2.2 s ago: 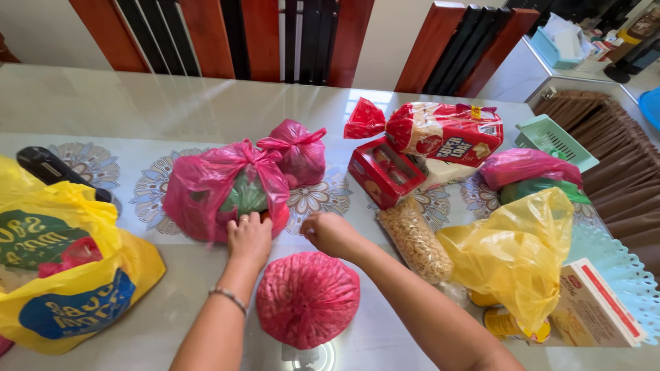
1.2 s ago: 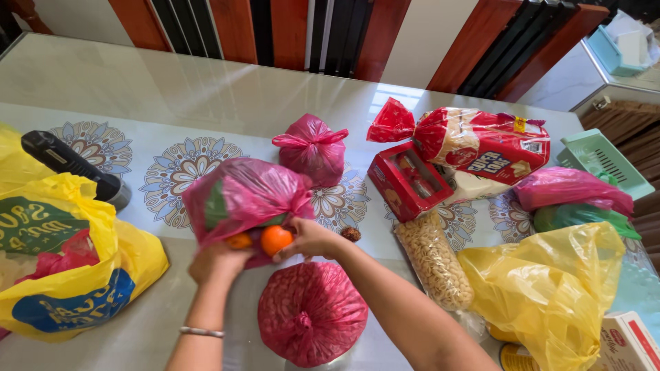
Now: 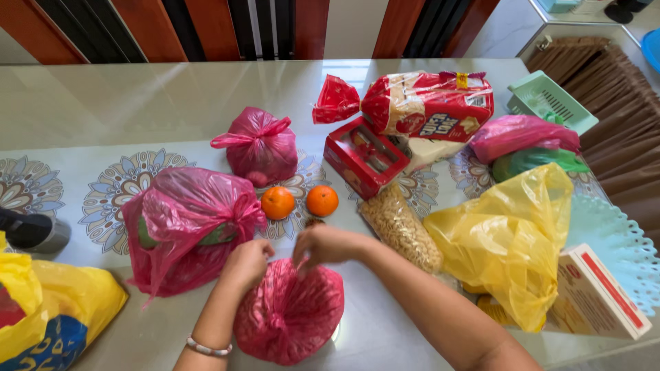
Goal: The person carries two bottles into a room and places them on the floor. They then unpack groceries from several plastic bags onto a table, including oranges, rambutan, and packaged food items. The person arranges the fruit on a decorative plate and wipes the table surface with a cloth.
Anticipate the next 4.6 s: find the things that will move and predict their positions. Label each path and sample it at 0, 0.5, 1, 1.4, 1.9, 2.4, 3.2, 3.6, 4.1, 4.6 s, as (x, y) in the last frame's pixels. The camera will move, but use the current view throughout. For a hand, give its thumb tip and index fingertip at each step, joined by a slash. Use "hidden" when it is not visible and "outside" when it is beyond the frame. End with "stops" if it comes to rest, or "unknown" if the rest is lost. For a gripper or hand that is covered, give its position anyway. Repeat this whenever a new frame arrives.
round knotted red bag of food: (290, 311) (302, 284) (438, 176) (443, 192) stops
plain yellow plastic bag: (505, 239) (505, 239) (505, 239) (502, 239) (520, 186) (497, 199) (438, 139) (341, 215) (308, 238) (263, 236)
small wrapped yellow food packet: hidden hidden hidden hidden hidden hidden hidden (378, 238) (424, 217) (440, 230)
left hand: (267, 253)/(270, 252) (273, 222)/(274, 221) (380, 221)/(373, 203) (467, 265)/(473, 228) (537, 156)/(537, 138) (508, 175)/(481, 156) (504, 118)/(516, 106) (351, 191)/(355, 180) (359, 195)/(351, 153) (550, 193)/(562, 171)
right hand: (305, 274)/(296, 264) (321, 271)/(314, 258) (455, 153)/(463, 151) (496, 185)/(522, 153) (587, 149)/(568, 137) (589, 174)/(597, 151) (429, 156)/(438, 130) (399, 223)/(385, 214) (428, 211)/(428, 191) (623, 200)/(618, 187)

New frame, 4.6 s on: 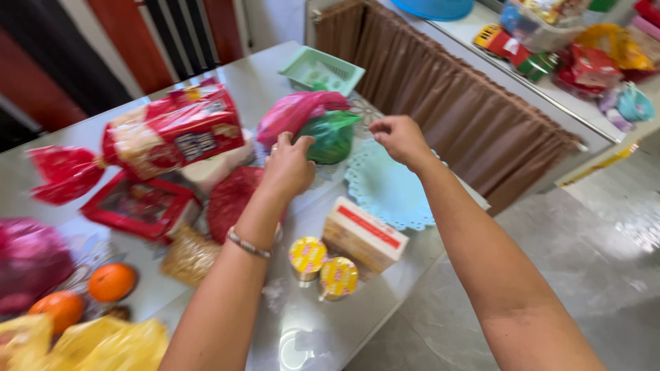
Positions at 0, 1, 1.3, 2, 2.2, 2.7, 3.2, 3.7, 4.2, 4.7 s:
plain yellow plastic bag: (93, 348) (93, 348) (93, 348) (93, 348) (93, 348) (65, 370) (116, 315) (254, 221) (245, 228) (245, 228)
small wrapped yellow food packet: (247, 247) (287, 257) stops
light blue decorative plate: (394, 185) (443, 111) (429, 94) (410, 133) (374, 183) (240, 330) outside stops
cream carton with red stripe: (363, 237) (335, 160) (312, 163) stops
yellow can: (307, 259) (307, 259) (308, 245) (310, 210) (308, 223) stops
yellow can: (338, 278) (338, 278) (338, 278) (345, 222) stops
left hand: (311, 165)/(312, 140) (327, 175)/(306, 152) (347, 265)/(360, 224) (347, 248)/(366, 213) (304, 245)/(303, 215) outside (106, 341)/(116, 317) (146, 319)/(134, 302) outside outside
right hand: (375, 138)/(369, 129) (470, 129)/(491, 114) (465, 125)/(482, 113) (471, 147)/(472, 134) (430, 148)/(427, 133) (265, 257)/(254, 242) outside/(82, 321) (227, 233)/(194, 193) outside outside

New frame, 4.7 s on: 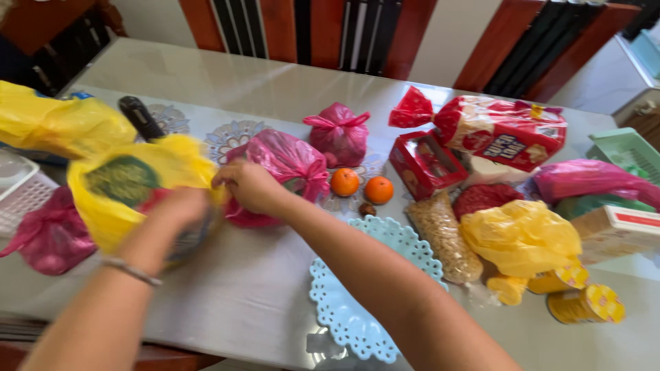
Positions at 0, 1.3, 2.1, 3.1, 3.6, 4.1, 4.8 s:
large pink plastic bag: (276, 175) (321, 198) (319, 198) (354, 196) (294, 163) stops
light blue decorative plate: (373, 289) (373, 289) (373, 289) (373, 289) (372, 286) (386, 256) (386, 256)
yellow shopping bag with blue and green logos: (142, 194) (203, 227) stops
light green plastic bag: hidden (309, 194) (313, 181) (406, 135) (394, 241) (377, 257) (374, 249)
left hand: (202, 203)/(201, 202) (328, 245)/(331, 243) (283, 185)/(299, 182) (282, 187)/(285, 188) (328, 255)/(328, 237) (371, 240)/(365, 234) (385, 244)/(375, 229)
right hand: (230, 185)/(216, 183) (327, 200)/(328, 182) (320, 157)/(323, 163) (474, 95)/(457, 91) (403, 197)/(398, 205) (389, 259)/(394, 237) (401, 238)/(404, 232)

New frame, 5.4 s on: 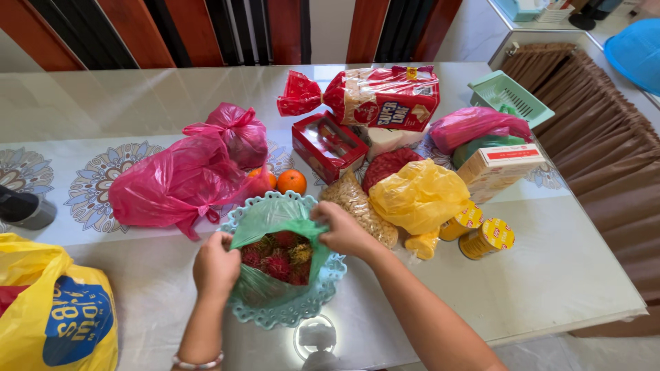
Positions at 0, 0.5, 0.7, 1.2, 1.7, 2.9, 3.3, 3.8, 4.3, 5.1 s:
light green plastic bag: (274, 247) (267, 230) (269, 194) (276, 235) (277, 234) (264, 235) (279, 224) (285, 211) (280, 197) (279, 195)
bunch of rambutans: (276, 258) (276, 232) (263, 233) (263, 273) (264, 271) (270, 283) (256, 282) (269, 265) stops
left hand: (232, 250)/(228, 239) (236, 195)/(239, 198) (253, 209)/(246, 216) (262, 235)/(254, 210) (252, 214)/(251, 214) (223, 208)/(230, 216) (228, 200)/(230, 210) (250, 181)/(256, 191) (257, 199)/(257, 198) (251, 188)/(263, 189)
right hand: (323, 233)/(316, 218) (293, 209)/(296, 199) (297, 224)/(297, 215) (302, 228)/(314, 218) (293, 195)/(299, 196) (287, 202)/(290, 198) (311, 184)/(309, 191) (289, 240)/(292, 222) (303, 219)/(303, 184) (319, 195)/(314, 194)

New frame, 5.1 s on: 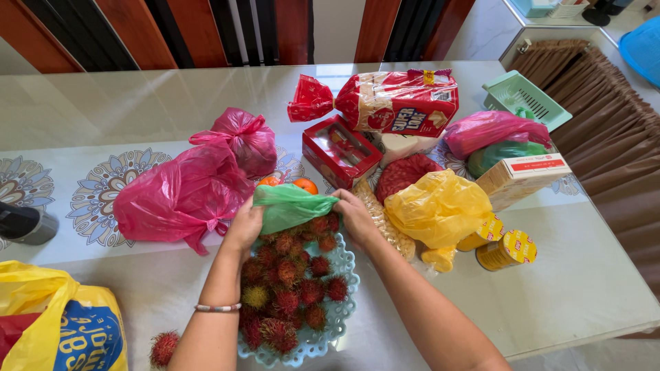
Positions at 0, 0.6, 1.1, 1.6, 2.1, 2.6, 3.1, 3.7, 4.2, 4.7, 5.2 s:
light green plastic bag: (292, 206) (286, 212) (287, 198) (276, 195) (275, 201) (278, 190) (269, 190) (229, 200) (210, 214) (155, 203) (219, 234)
single greenish-brown rambutan: hidden hidden hidden hidden hidden hidden (417, 315) (364, 269) hidden hidden hidden
left hand: (263, 198)/(275, 199) (265, 189)/(285, 194) (270, 198)/(281, 196) (254, 188)/(270, 182) (247, 187)/(273, 187) (253, 185)/(274, 180) (270, 192)/(278, 184) (243, 206)/(249, 205) (221, 211)/(232, 215) (193, 206)/(195, 206) (233, 248)/(232, 242)
right hand: (333, 206)/(328, 205) (320, 220)/(315, 214) (316, 198)/(308, 189) (316, 197)/(303, 184) (310, 201)/(299, 198) (304, 164)/(294, 164) (323, 205)/(318, 192) (357, 276)/(362, 260) (257, 259)/(237, 244) (241, 236)/(241, 221) (261, 212)/(264, 211)

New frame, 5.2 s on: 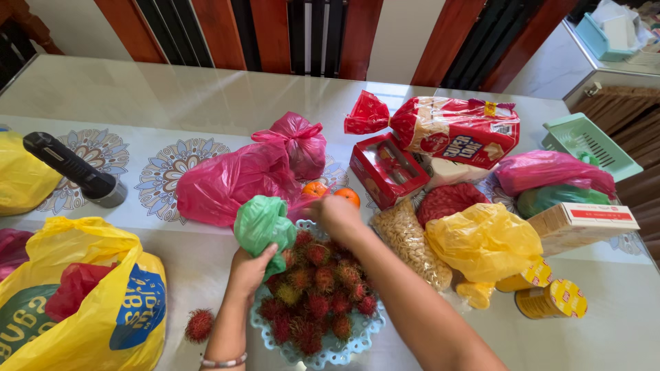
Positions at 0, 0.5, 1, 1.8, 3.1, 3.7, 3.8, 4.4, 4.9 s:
large pink plastic bag: (235, 183) (235, 183) (235, 183) (235, 183) (270, 154) (269, 174) (260, 172) (473, 192) (593, 226)
light green plastic bag: (264, 229) (234, 223) (173, 241) (189, 236) hidden hidden hidden hidden hidden
left hand: (274, 244)/(273, 238) (242, 233)/(246, 225) (185, 261)/(180, 240) (206, 254)/(196, 232) (262, 208)/(275, 189) (254, 182)/(254, 177) (285, 186)/(278, 174) (416, 200)/(431, 189) (524, 223)/(514, 200)
right hand: (305, 215)/(308, 214) (332, 214)/(334, 212) (316, 247)/(294, 216) (287, 269)/(275, 248) (289, 163)/(271, 162) (313, 199)/(313, 186) (332, 198)/(345, 169) (432, 208)/(449, 202) (561, 221)/(557, 209)

